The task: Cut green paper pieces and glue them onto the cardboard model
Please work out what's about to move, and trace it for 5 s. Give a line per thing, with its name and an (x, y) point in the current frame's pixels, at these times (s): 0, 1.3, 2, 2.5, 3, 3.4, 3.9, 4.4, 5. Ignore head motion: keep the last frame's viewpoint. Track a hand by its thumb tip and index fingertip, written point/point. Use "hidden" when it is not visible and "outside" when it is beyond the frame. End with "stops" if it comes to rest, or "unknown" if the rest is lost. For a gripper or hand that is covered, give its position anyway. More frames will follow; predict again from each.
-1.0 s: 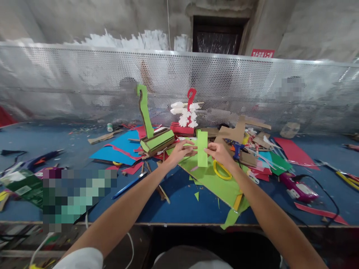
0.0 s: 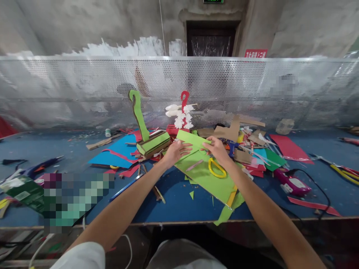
green rectangular paper strip: (194, 140) (177, 136) (173, 133) (176, 135) (176, 134) (176, 134) (175, 135) (175, 133) (177, 135)
yellow-handled scissors: (216, 167) (216, 161) hidden hidden (203, 156) (202, 157) (203, 157) (207, 155) (213, 160)
right hand: (200, 144)/(205, 142) (213, 160)/(213, 154) unknown

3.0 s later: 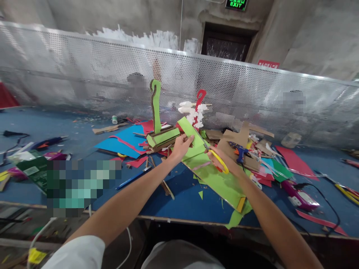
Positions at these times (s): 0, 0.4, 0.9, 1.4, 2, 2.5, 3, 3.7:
green rectangular paper strip: (190, 131) (189, 131) (189, 132) (188, 130) (190, 132) (207, 149) stops
yellow-handled scissors: (216, 157) (215, 158) (216, 159) (220, 157) (223, 163) (226, 173) stops
green cardboard model with hook: (162, 137) (162, 137) (162, 137) (162, 137) (162, 137) (162, 137) (166, 136) (163, 126)
left hand: (197, 135)/(192, 141) (197, 136)/(193, 140) (196, 136)/(193, 140) (196, 136)/(193, 139) (198, 142)/(194, 140) (209, 154)/(197, 155) (165, 118)/(161, 118) (157, 120)/(154, 120)
right hand: (204, 154)/(206, 155) (204, 155)/(205, 156) (204, 154)/(207, 156) (208, 150)/(208, 151) (218, 159)/(219, 157) (207, 153)/(206, 151) (207, 151)/(209, 153) (208, 150)/(213, 153)

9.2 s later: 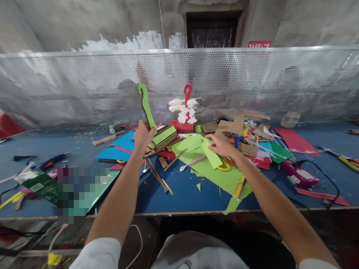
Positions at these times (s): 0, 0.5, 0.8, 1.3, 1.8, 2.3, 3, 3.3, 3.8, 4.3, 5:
green rectangular paper strip: (211, 154) (214, 155) (219, 158) (223, 138) (233, 130) (224, 138) (210, 141) (217, 133) (214, 134) (222, 138) (224, 144)
notched green paper sheet: (188, 145) (188, 145) (188, 145) (188, 145) (188, 145) (188, 145) (192, 144) (187, 133) hidden hidden (232, 117)
pink pen-shaped tool: (197, 161) (197, 161) (197, 161) (197, 161) (202, 170) (199, 176) stops
left hand: (156, 128)/(148, 125) (153, 125)/(145, 118) (179, 138)/(178, 133) (182, 159)/(186, 156) (192, 169)/(190, 164) (187, 160)/(181, 160) (187, 152)/(183, 138) (176, 134)/(175, 130) unknown
right hand: (209, 148)/(205, 140) (205, 156)/(203, 157) (209, 153)/(209, 154) (221, 132)/(219, 132) (233, 125)/(232, 123) (221, 131)/(219, 132) (213, 154)/(205, 141) (215, 146)/(213, 130) (212, 146)/(211, 131) (215, 131)/(213, 132) (239, 119)/(244, 123)

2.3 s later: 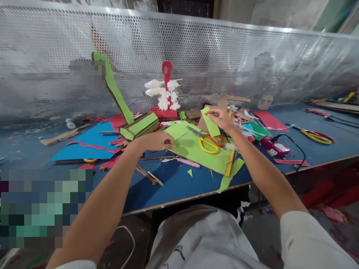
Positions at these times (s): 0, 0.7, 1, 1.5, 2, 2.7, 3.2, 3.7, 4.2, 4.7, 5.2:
green rectangular paper strip: (210, 122) (197, 126) (203, 117) (200, 119) (209, 121) (211, 127) (213, 132) (198, 132) (189, 137) hidden hidden
notched green paper sheet: (177, 132) (177, 130) (171, 118) hidden hidden (218, 98) (194, 127) (181, 126) (184, 124) (187, 115) (188, 109)
narrow green paper offcut: hidden hidden hidden hidden hidden (178, 127) (166, 131) hidden hidden hidden hidden
left hand: (174, 148)/(167, 149) (173, 140)/(166, 126) (158, 121)/(157, 117) unknown
right hand: (208, 115)/(205, 115) (200, 139)/(191, 127) (202, 131)/(198, 114) (198, 131)/(197, 116) (202, 114)/(199, 116) (225, 100)/(229, 104) (200, 121)/(204, 119) (193, 122)/(194, 121) (189, 128)/(193, 121) (194, 118)/(198, 115) (195, 113)/(201, 113)

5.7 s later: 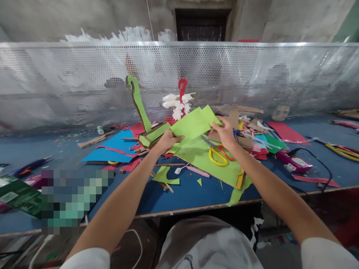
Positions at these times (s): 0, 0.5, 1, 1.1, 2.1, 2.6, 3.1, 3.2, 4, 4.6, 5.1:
left hand: (187, 139)/(184, 135) (186, 141)/(183, 139) (186, 137)/(184, 132) (186, 137)/(184, 131) (185, 133)/(175, 115) (187, 136)/(186, 131) (187, 136)/(185, 133) (187, 136)/(184, 133) (184, 138)/(185, 131) (182, 129)/(175, 130) (176, 126)/(173, 136)
right hand: (211, 123)/(213, 120) (205, 135)/(208, 127) (206, 134)/(209, 131) (206, 134)/(209, 131) (209, 129)/(210, 125) (209, 128)/(211, 123) (209, 128)/(211, 122) (209, 128)/(211, 123) stops

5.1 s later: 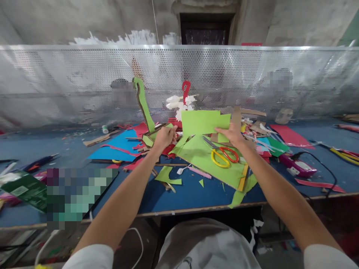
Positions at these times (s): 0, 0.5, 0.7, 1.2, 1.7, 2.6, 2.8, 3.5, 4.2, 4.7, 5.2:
green rectangular paper strip: (223, 137) (222, 138) (222, 138) (221, 138) (219, 140) (217, 141) (217, 143) (216, 154) (219, 159) stops
notched green paper sheet: (204, 123) (203, 124) (203, 123) (203, 124) (201, 125) (201, 127) (201, 129) (199, 145) (197, 154) (194, 148) (198, 150)
left hand: (179, 127)/(176, 137) (190, 134)/(185, 133) (190, 135)/(185, 133) (190, 135)/(185, 134) (188, 136)/(182, 135) (184, 137)/(180, 135) (183, 138)/(181, 136) unknown
right hand: (213, 129)/(216, 127) (211, 131)/(214, 127) (212, 131)/(213, 127) (212, 131)/(214, 128) (210, 133)/(212, 129) (209, 135)/(212, 129) (210, 135)/(214, 123) (209, 149)/(204, 138) (210, 150)/(209, 139) (181, 150)/(178, 148) (120, 175)/(107, 170)

